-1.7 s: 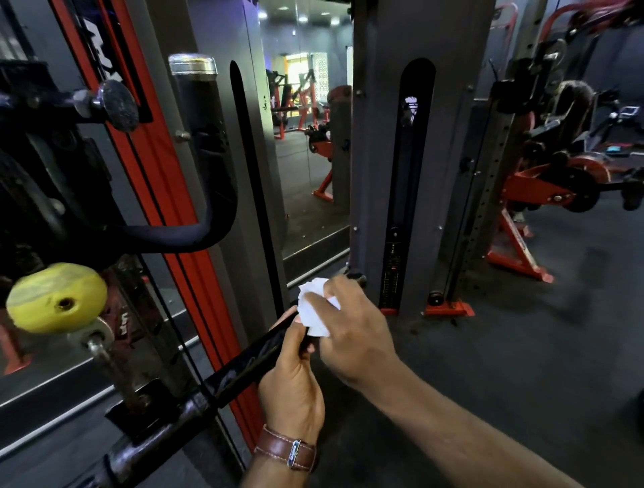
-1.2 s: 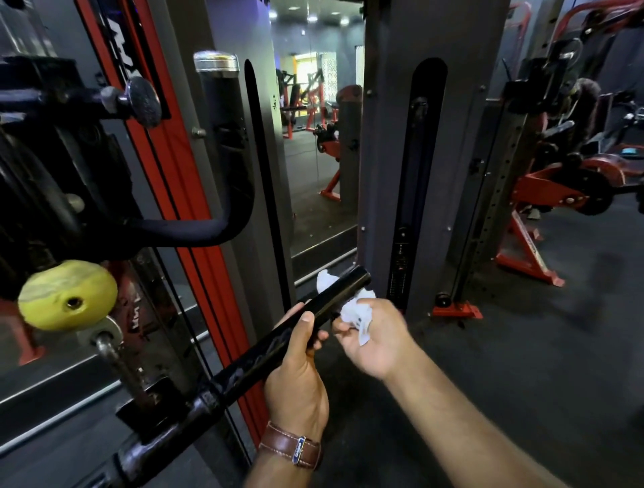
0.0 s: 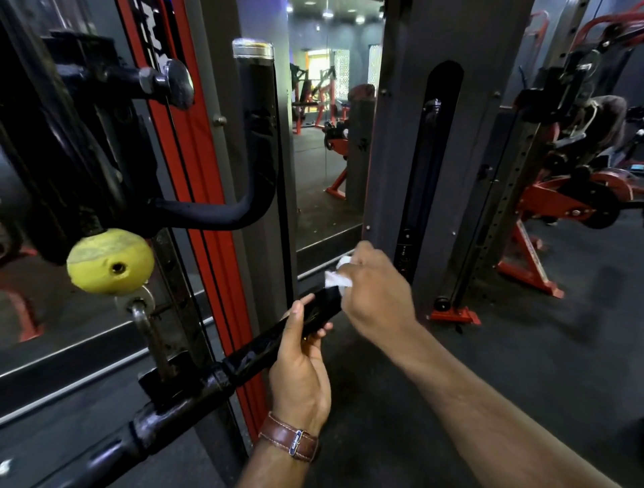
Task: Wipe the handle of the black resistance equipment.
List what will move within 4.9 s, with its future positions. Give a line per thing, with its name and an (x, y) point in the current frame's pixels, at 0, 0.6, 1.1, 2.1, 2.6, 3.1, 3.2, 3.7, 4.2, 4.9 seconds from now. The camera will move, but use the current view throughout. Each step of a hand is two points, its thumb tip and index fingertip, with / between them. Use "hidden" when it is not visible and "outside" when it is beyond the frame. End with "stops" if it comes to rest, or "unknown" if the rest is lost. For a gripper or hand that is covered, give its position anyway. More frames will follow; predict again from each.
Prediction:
white cleaning wipe: (340, 275) (337, 282) (381, 275) (362, 306) (346, 264) (331, 223) (327, 213) (282, 194) (245, 187) (185, 197)
black straight cable bar: (183, 408) (181, 404) (182, 409) (183, 413) (207, 377) (234, 361) stops
left hand: (300, 301)/(309, 299) (276, 311)/(300, 308) (278, 311)/(305, 312) (323, 295)/(302, 304) (330, 291)/(359, 301) (312, 241)/(322, 250) (296, 234)/(309, 237) (269, 197)/(261, 197) (261, 194)/(259, 185) (266, 189)/(263, 167)
right hand: (344, 276)/(334, 268) (337, 293)/(333, 277) (382, 290)/(369, 278) (355, 304)/(360, 302) unknown

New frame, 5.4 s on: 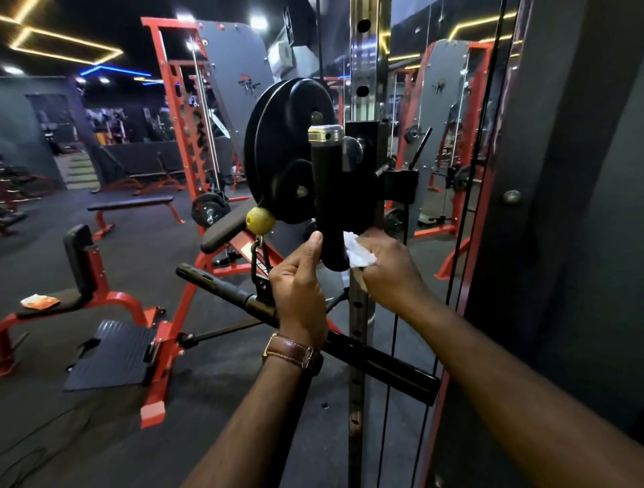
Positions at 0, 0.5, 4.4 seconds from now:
white cleaning wipe: (357, 251) (375, 243) (333, 199)
left hand: (315, 237)/(336, 238) (317, 236)/(327, 244) (332, 209)/(338, 252)
right hand: (357, 257)/(341, 258) (356, 254)/(355, 249) (338, 208)/(338, 175)

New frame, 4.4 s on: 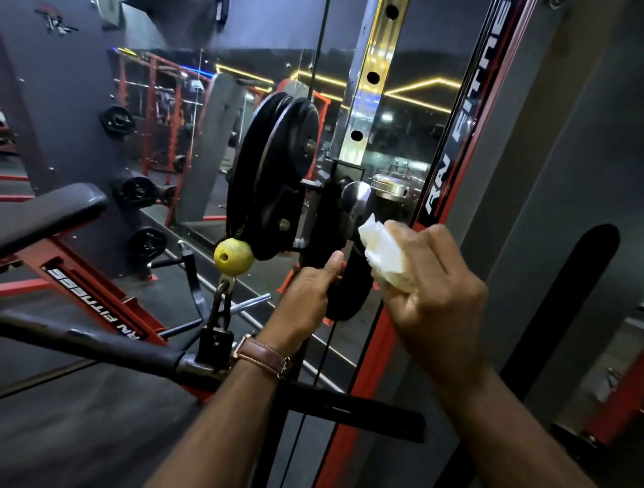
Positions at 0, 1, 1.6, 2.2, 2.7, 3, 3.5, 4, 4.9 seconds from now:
white cleaning wipe: (383, 253) (391, 237) (388, 176) (361, 284) (361, 276) (390, 157) (369, 167) (394, 170) (397, 284)
left hand: (340, 253)/(355, 303) (351, 265)/(359, 284) (338, 266)/(363, 279) (332, 268)/(350, 274) (339, 266)/(362, 277) (346, 275)/(359, 282) (336, 264)/(377, 288) (337, 266)/(374, 292) (342, 304)/(343, 284)
right hand: (386, 262)/(399, 231) (377, 238)/(358, 229) (403, 214)/(395, 179) (382, 265)/(353, 245) (381, 240)/(360, 228) (406, 190)/(386, 177) (390, 161)/(384, 175) (380, 207)/(383, 199) (388, 295)/(388, 290)

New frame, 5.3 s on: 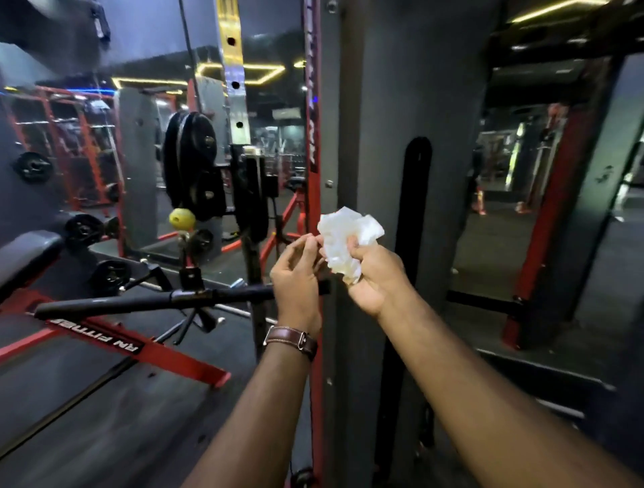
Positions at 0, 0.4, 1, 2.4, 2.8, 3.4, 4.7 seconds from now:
white cleaning wipe: (345, 238) outside hidden hidden hidden hidden hidden
left hand: (320, 244)/(323, 241) outside unknown
right hand: (353, 248)/(348, 242) outside unknown

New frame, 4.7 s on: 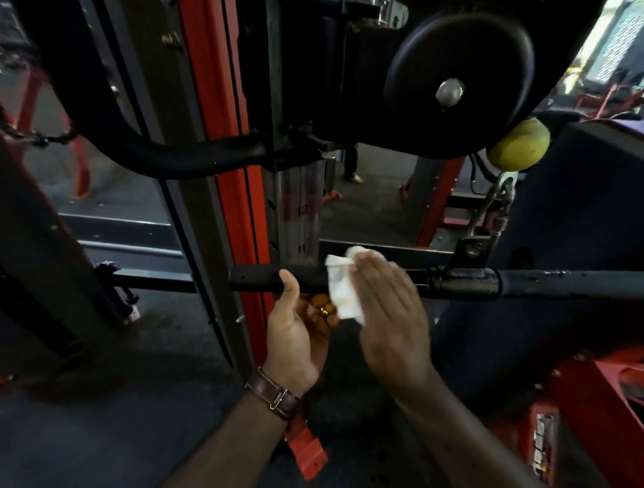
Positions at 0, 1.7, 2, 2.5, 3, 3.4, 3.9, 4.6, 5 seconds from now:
white cleaning wipe: (344, 285) (403, 342) (411, 316) (387, 276) (359, 282) (378, 313) (329, 310) (290, 280) (290, 286)
black cable bar with chrome end cap: (463, 283) (461, 290) (453, 283) (451, 277) (454, 277) (449, 276) (456, 277) (449, 270) (444, 270)
left hand: (289, 263)/(331, 270) (308, 289)/(317, 279) (301, 282)/(310, 273) (313, 279)/(316, 273) (309, 282)/(317, 276) (274, 272)/(281, 279) (274, 273)/(281, 275) (272, 267)/(285, 265) (267, 267)/(283, 264)
right hand: (373, 290)/(365, 264) (394, 359)/(387, 352) (414, 361)/(421, 309) (395, 293)/(386, 264) (385, 294)/(364, 266) (359, 310)/(359, 328) (329, 324)/(331, 300) (296, 301)/(294, 263) (306, 291)/(306, 265)

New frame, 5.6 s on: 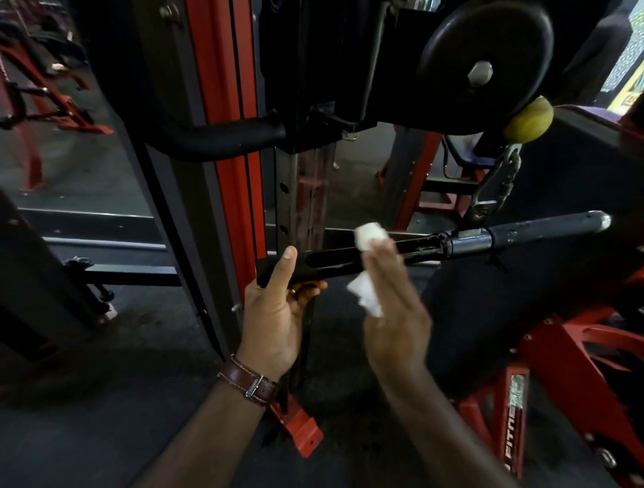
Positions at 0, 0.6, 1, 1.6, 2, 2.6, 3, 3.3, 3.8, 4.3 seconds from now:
white cleaning wipe: (367, 270) (368, 303) (320, 282) (357, 274) (337, 250) (287, 263) (305, 259) (297, 297) (279, 272) (299, 282)
left hand: (292, 254)/(305, 258) (279, 252)/(299, 258) (280, 262)/(283, 260) (273, 258)/(272, 260) (266, 257)/(269, 255) (260, 268)/(271, 257) (265, 272)/(274, 259) (262, 264)/(266, 247) (263, 252)/(260, 235) (265, 249)/(260, 232)
right hand: (373, 286)/(374, 251) (364, 324)/(369, 284) (313, 289)/(308, 274) (342, 278)/(341, 255) (359, 279)/(346, 232) (295, 272)/(296, 237) (316, 277)/(307, 244) (304, 314)/(295, 272) (259, 283)/(248, 273) (294, 281)/(288, 275)

